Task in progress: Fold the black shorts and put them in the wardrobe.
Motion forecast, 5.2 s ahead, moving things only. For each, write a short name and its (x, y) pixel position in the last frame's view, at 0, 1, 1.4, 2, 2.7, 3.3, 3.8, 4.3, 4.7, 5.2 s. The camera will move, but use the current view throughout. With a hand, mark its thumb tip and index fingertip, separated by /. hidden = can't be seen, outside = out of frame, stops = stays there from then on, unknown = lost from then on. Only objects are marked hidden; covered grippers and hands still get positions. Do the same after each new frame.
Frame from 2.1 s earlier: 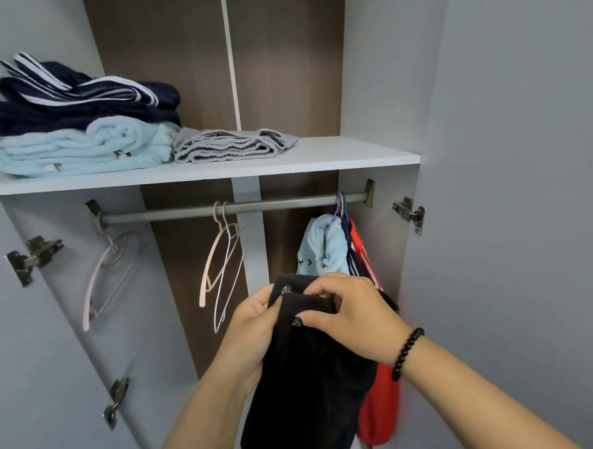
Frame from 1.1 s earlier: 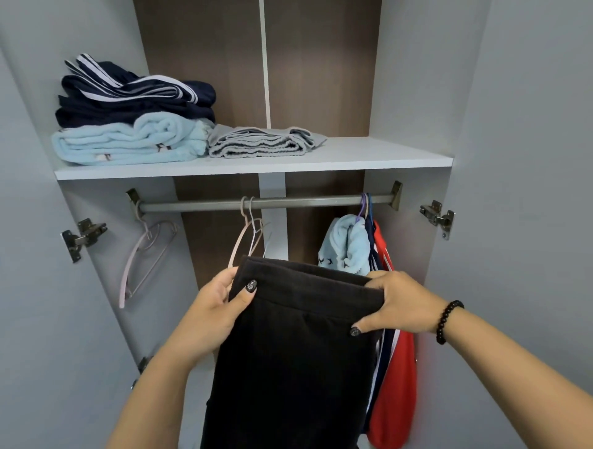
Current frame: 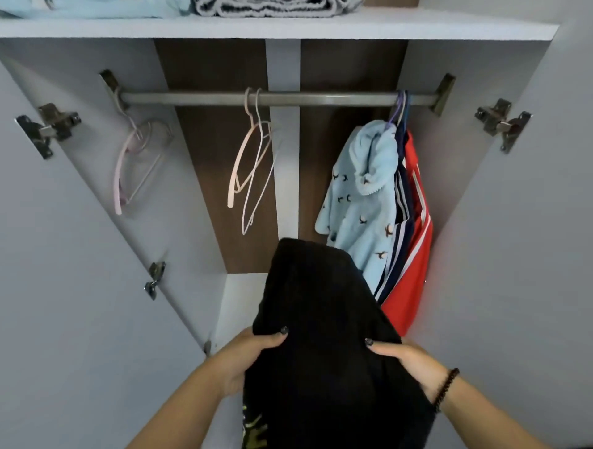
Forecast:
black shorts with yellow sun print: (329, 361) (345, 181) (352, 119) outside (358, 97) (277, 134) outside outside outside outside
left hand: (294, 332)/(292, 331) outside outside outside (246, 15)/outside (135, 10)/outside outside outside outside outside
right hand: (365, 347)/(355, 347) (474, 14)/(447, 23) (450, 12)/outside outside (481, 29)/outside (420, 70)/outside outside outside outside outside/(294, 1)

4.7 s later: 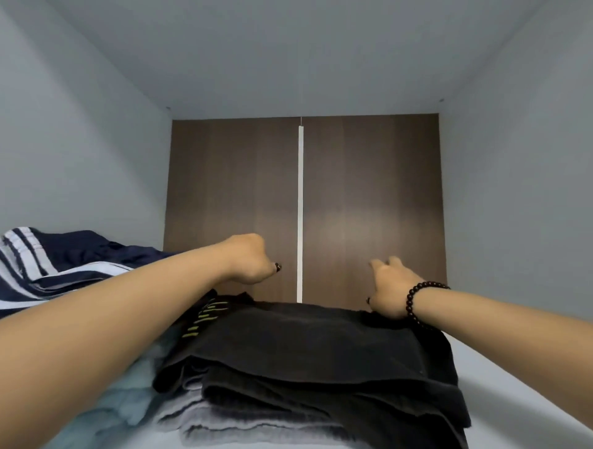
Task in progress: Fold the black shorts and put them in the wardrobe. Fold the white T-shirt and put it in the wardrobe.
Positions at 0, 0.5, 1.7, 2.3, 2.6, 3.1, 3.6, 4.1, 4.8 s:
left hand: (277, 261)/(256, 253) (286, 329)/(281, 315) outside unknown
right hand: (369, 296)/(372, 273) (313, 349)/(310, 339) unknown

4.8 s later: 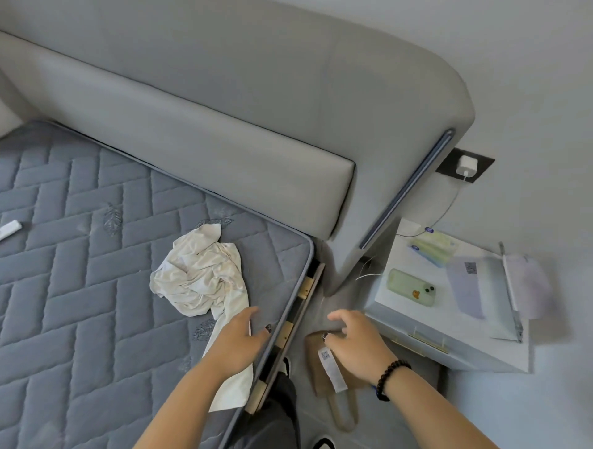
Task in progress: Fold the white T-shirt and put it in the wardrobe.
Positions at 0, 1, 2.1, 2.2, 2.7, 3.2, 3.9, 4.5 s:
white T-shirt: (206, 285) (204, 267) outside outside outside hidden hidden hidden
left hand: (266, 328)/(257, 304) (226, 277)/(222, 281) outside outside outside unknown
right hand: (326, 332)/(324, 313) (263, 282)/(264, 282) (385, 401)/(392, 400) outside/(438, 448) outside unknown

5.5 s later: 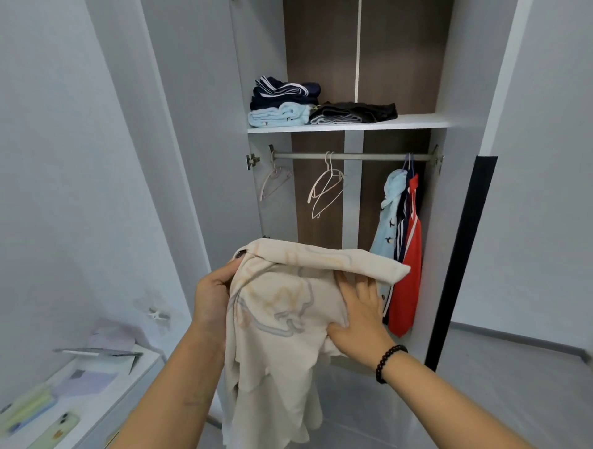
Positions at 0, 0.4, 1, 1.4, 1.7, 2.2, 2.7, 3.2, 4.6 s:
white T-shirt: (283, 338) (280, 335) (368, 353) (336, 347) (342, 345) (352, 381) (326, 405) (325, 376) outside
left hand: (248, 261)/(259, 262) (236, 275)/(245, 275) (311, 280)/(323, 282) (308, 270)/(285, 263) (259, 311)/(261, 301) (206, 313)/(212, 318) (222, 311)/(241, 304) (238, 292)/(214, 295) unknown
right hand: (329, 323)/(334, 266) (345, 264)/(340, 263) (325, 275)/(327, 250) (406, 246)/(389, 247) (435, 211)/(407, 211) (375, 239)/(389, 248) (398, 255)/(415, 259) (395, 245)/(403, 258) (112, 284)/(152, 290)

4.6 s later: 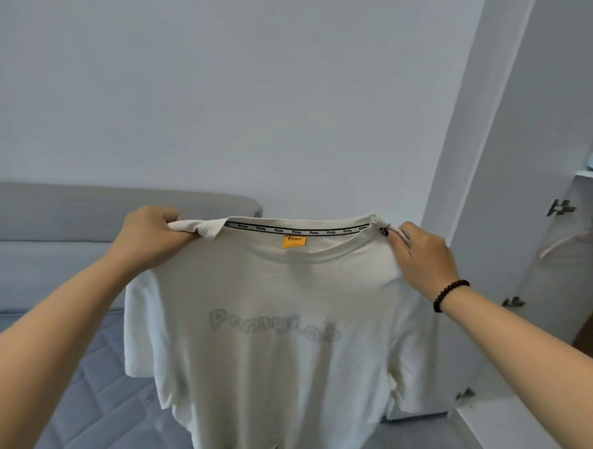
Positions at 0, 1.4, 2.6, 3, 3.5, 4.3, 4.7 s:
white T-shirt: (278, 343) (155, 347) (146, 405) (136, 414) outside outside outside
left hand: (202, 229)/(169, 240) (120, 291)/(108, 279) outside outside outside outside outside
right hand: (389, 231)/(405, 248) (188, 276)/(189, 268) outside/(161, 447) outside outside outside outside

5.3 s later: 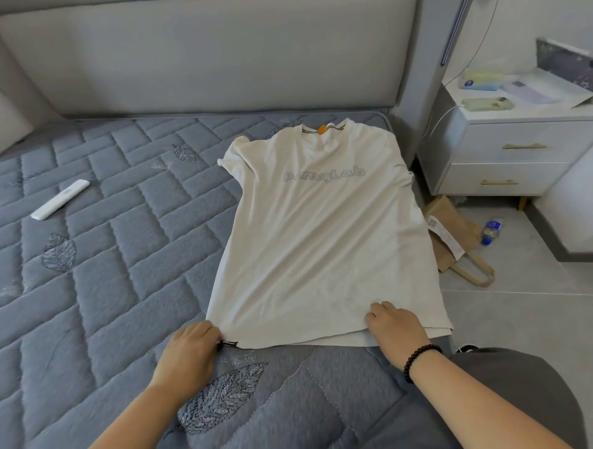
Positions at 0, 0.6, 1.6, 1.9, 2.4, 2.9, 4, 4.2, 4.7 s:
white T-shirt: (324, 236) (322, 238) (332, 237) (332, 238) (325, 279) (316, 275) (323, 216) (334, 210) (333, 215)
left hand: (202, 372)/(217, 355) (274, 378)/(302, 330) (225, 334)/(234, 292) (202, 336)/(214, 301) (165, 385)/(191, 340) (284, 321)/(278, 289) (347, 221)/(338, 214) (348, 222)/(339, 211) (351, 212)/(344, 193)
right hand: (404, 359)/(386, 344) (430, 312)/(423, 283) (460, 325)/(450, 287) (474, 338)/(468, 308) (518, 384)/(501, 366) (439, 338)/(437, 313) (419, 204)/(421, 200) (443, 198)/(452, 194) (423, 219)/(418, 219)

